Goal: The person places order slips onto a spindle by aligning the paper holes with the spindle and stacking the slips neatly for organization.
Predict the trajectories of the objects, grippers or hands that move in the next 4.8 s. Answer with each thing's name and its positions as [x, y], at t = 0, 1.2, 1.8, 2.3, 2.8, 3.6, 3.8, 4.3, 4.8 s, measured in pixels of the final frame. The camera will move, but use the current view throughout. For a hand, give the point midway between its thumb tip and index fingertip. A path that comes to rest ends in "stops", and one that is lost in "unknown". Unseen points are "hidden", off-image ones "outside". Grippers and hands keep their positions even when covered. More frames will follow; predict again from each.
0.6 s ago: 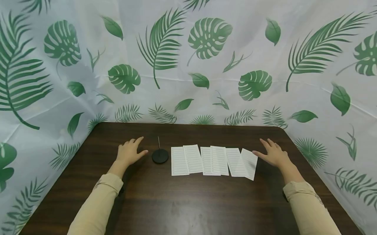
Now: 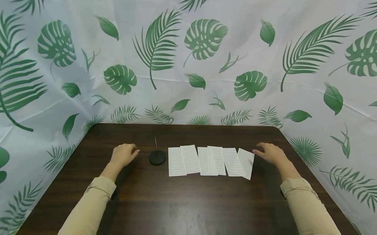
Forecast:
left hand: [144, 149] [152, 157] [155, 157] [162, 154] stops
right hand: [260, 148] [250, 160] [241, 159] [232, 156] [224, 156] [210, 152] [207, 151] [201, 148] [198, 149]

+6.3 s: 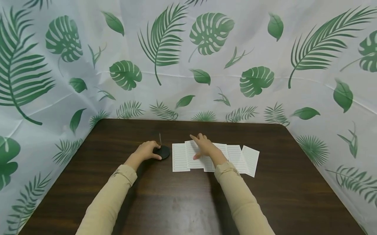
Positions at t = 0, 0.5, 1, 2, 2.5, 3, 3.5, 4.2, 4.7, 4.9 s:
white lined order slip: [194, 154] [195, 153] [195, 149] [193, 145] [194, 147] [194, 143] [195, 143] [192, 143] [189, 147] [188, 148]
right hand: [198, 146] [198, 144] [203, 140] [206, 147] [206, 149] [205, 146] [207, 147] [202, 147] [200, 149] [198, 150]

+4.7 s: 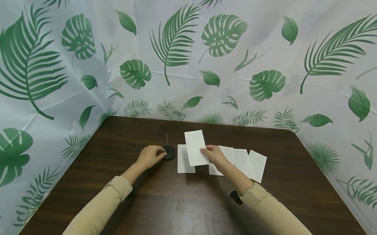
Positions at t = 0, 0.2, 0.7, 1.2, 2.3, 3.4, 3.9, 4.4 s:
white lined order slip: [196, 148] [195, 150] [190, 155] [184, 156] [175, 144] stops
left hand: [173, 153] [177, 151] [182, 145] [182, 144] [174, 132] [173, 130] stops
right hand: [206, 151] [205, 152] [200, 157] [196, 163] [189, 153] [187, 150] stops

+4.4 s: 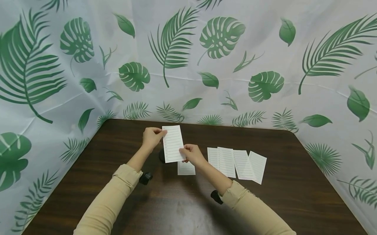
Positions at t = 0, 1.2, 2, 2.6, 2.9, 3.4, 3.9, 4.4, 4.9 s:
white lined order slip: [173, 144] [173, 149] [172, 159] [172, 163] stops
left hand: [172, 131] [171, 137] [171, 147] stops
right hand: [186, 151] [187, 158] [186, 168] [188, 173] [188, 174] [187, 172] [192, 165] [196, 159] [195, 153]

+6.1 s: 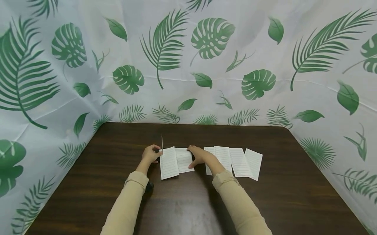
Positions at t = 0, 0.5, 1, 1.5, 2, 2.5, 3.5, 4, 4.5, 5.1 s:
white lined order slip: [184, 159] [186, 153] [187, 145] [194, 144] [193, 151] [191, 149] [190, 148] [186, 146] [183, 146] [176, 149]
left hand: [168, 150] [168, 150] [168, 150] [168, 150] [167, 151] [168, 150] [168, 150] [163, 148] [161, 140] [172, 143]
right hand: [194, 157] [197, 150] [201, 151] [209, 153] [212, 152] [209, 153] [207, 155] [203, 154] [200, 154] [194, 158]

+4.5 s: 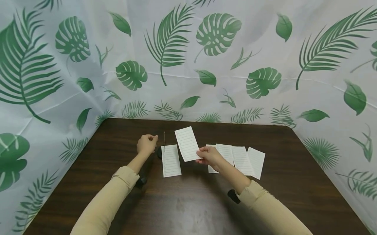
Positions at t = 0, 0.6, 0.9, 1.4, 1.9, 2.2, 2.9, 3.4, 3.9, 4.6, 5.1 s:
white lined order slip: [187, 144] [181, 147] [178, 149] [173, 143] [173, 142] [172, 141] [171, 141] [171, 141] [171, 141] [170, 143] [171, 147]
left hand: [163, 137] [174, 140] [175, 139] [173, 131] [172, 130] [171, 129] [171, 129] [170, 129] [170, 129] [169, 129] [169, 133]
right hand: [202, 152] [196, 156] [194, 158] [187, 154] [186, 151] [185, 151] [185, 150] [184, 150] [184, 152] [184, 154] [185, 158]

